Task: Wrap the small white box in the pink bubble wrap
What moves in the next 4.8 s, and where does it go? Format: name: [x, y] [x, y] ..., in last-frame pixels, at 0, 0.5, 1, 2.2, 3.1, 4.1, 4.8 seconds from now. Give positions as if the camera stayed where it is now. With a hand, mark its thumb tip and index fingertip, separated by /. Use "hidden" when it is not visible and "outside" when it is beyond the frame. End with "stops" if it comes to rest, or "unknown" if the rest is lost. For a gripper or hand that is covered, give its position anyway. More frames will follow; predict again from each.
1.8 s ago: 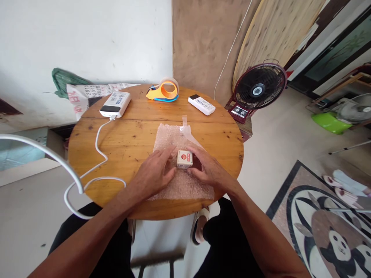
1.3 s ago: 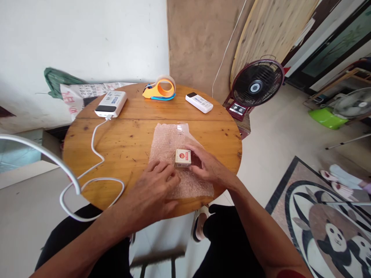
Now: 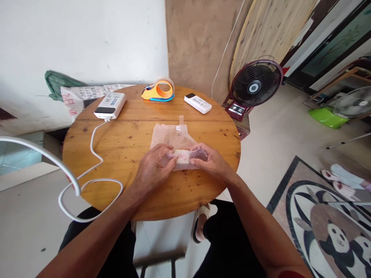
pink bubble wrap sheet: [177, 148] [177, 148] [175, 149] [175, 148] [170, 148] [167, 148] [175, 148]
left hand: [175, 157]/[173, 159] [178, 155]/[176, 158] [174, 153]/[173, 156] [172, 154]/[177, 154] [164, 151]/[164, 144] [159, 156]/[156, 145] [177, 152]/[175, 150]
right hand: [191, 161]/[190, 153] [190, 157]/[192, 158] [188, 154]/[193, 157] [201, 148]/[199, 145] [178, 167]/[174, 160] [179, 164]/[171, 159] [177, 165]/[172, 148]

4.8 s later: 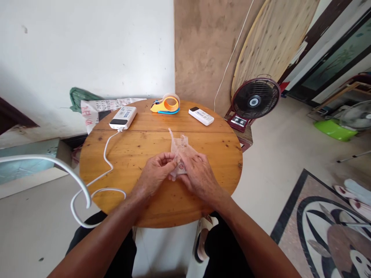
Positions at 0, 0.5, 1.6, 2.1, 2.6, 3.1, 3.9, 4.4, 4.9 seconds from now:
pink bubble wrap sheet: [180, 157] [182, 152] [188, 157] [187, 153] [183, 154] stops
left hand: [182, 161]/[179, 159] [178, 172]/[187, 164] [185, 170]/[191, 171] [187, 171]/[192, 171] [185, 171]/[187, 165] [189, 170]/[188, 164] [183, 168]/[186, 173] [184, 169]/[186, 170] [184, 169]/[186, 170]
right hand: [181, 173]/[177, 157] [186, 172]/[180, 150] [200, 165]/[205, 170] [193, 158]/[196, 159] [188, 157]/[189, 151] [194, 163]/[188, 148] [186, 155]/[181, 152] [195, 145]/[189, 142] [192, 148]/[188, 147]

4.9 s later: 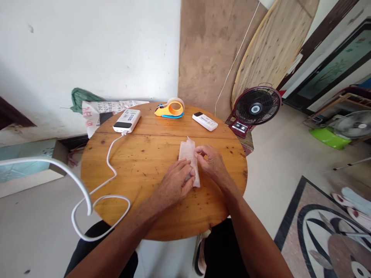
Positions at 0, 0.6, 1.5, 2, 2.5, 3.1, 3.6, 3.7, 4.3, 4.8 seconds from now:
right hand: [199, 155]/[195, 154] [192, 158]/[188, 157] [198, 143]/[196, 145] [194, 145]/[192, 145] [189, 142]/[191, 145] [189, 143]/[190, 146] [188, 147]/[187, 149] [189, 148]/[188, 150] [188, 145]/[197, 147] [188, 148]/[190, 145]

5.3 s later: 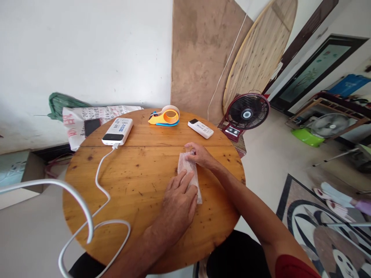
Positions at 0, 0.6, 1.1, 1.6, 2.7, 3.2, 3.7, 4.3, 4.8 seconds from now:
pink bubble wrap sheet: [189, 174] [189, 175] [192, 186] [192, 192] [193, 195] [193, 199] [190, 196] [195, 205] [191, 201]
left hand: [193, 194]/[195, 194] [192, 193]/[196, 195] [190, 192]/[184, 193] [193, 191]/[188, 177] [186, 197]/[190, 193] [183, 200]/[190, 192] [185, 202]/[189, 192] [198, 198]/[201, 193] [199, 203]/[196, 191]
right hand: [186, 158]/[184, 148] [192, 163]/[190, 144] [196, 184]/[196, 161] [197, 192]/[195, 169] [196, 204]/[195, 186] [197, 209]/[191, 197] [200, 205]/[195, 194] [200, 208]/[201, 175] [198, 199]/[198, 175]

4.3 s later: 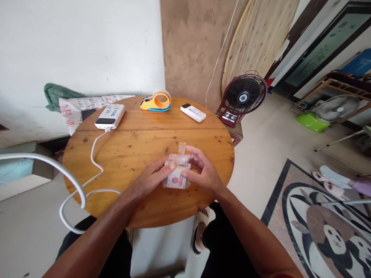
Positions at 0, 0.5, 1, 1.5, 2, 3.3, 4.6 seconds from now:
small white box with red logo: [177, 178] [175, 175] [174, 174] [174, 174] [174, 174] [177, 176] [173, 171]
left hand: [178, 166]/[185, 164] [180, 170]/[180, 163] [179, 170]/[180, 160] [179, 170]/[180, 161] [180, 170]/[181, 161] [181, 174]/[179, 164] [173, 167]/[176, 157]
right hand: [181, 174]/[185, 148] [181, 168]/[183, 149] [181, 170]/[181, 153] [182, 170]/[181, 155] [182, 170]/[181, 154] [183, 166]/[177, 168] [182, 170]/[171, 165]

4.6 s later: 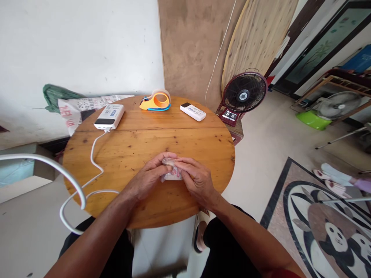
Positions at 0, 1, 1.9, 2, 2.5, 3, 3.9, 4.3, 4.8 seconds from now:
right hand: [183, 169]/[171, 165] [174, 176]/[165, 171] [172, 180]/[175, 160] [172, 180]/[173, 163] [172, 181]/[172, 165] [174, 178]/[177, 163] [175, 178]/[179, 159] [174, 179]/[176, 162] [174, 178]/[177, 163]

